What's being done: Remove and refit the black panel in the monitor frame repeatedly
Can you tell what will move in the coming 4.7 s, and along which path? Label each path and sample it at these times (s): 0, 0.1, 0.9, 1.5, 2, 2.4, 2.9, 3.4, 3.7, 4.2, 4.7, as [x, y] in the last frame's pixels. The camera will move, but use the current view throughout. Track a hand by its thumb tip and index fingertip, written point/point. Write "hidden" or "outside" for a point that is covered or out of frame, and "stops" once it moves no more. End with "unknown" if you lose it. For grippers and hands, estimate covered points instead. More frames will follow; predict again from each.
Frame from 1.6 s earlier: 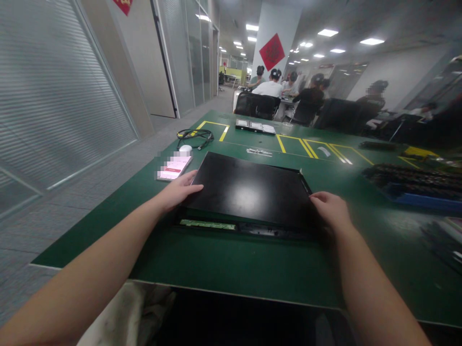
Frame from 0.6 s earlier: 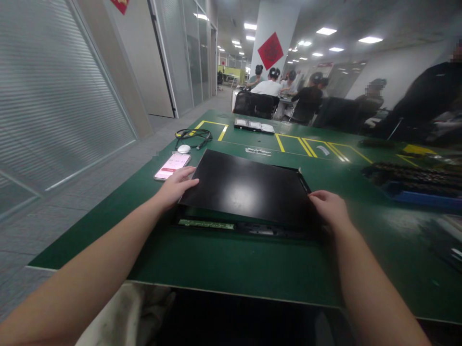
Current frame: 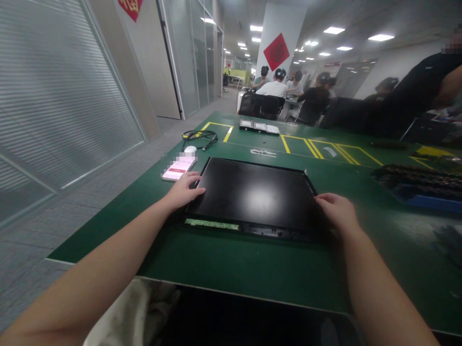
left hand: [206, 189]/[204, 181] [206, 191]/[204, 183] [209, 195]/[210, 180] [206, 211]/[215, 195] [201, 216]/[217, 196] [199, 216]/[216, 201] [200, 216]/[214, 203] [203, 191]/[209, 187] [198, 190]/[207, 180] [194, 189]/[209, 185] [192, 189]/[206, 186]

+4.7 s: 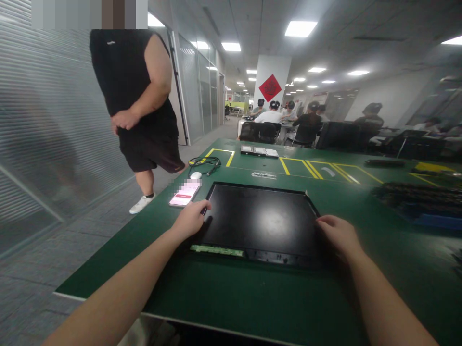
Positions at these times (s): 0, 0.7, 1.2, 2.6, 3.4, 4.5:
left hand: [198, 215]/[211, 211] [199, 215]/[211, 211] [200, 215]/[210, 212] [204, 210]/[208, 195] [210, 205]/[202, 194] [213, 208]/[211, 204]
right hand: [318, 221]/[316, 223] [319, 222]/[317, 224] [324, 229]/[317, 221] [322, 226]/[317, 223] stops

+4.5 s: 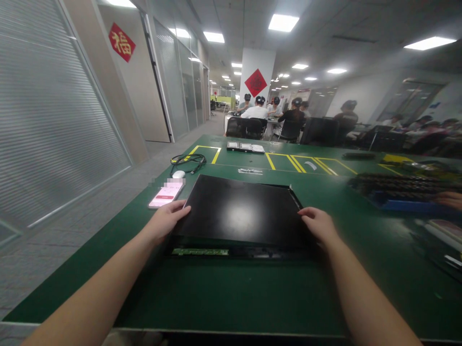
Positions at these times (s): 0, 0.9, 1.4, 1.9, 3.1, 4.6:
flat black rectangular panel: [243, 209] [249, 195] [277, 192] hidden [330, 198] [323, 192]
left hand: [197, 208]/[195, 204] [185, 197]/[184, 190] [193, 201]/[191, 202] [200, 211]/[202, 209] [203, 225]/[205, 217] [204, 222]/[206, 213]
right hand: [304, 217]/[298, 215] [317, 201]/[304, 198] [333, 206]/[336, 205] unknown

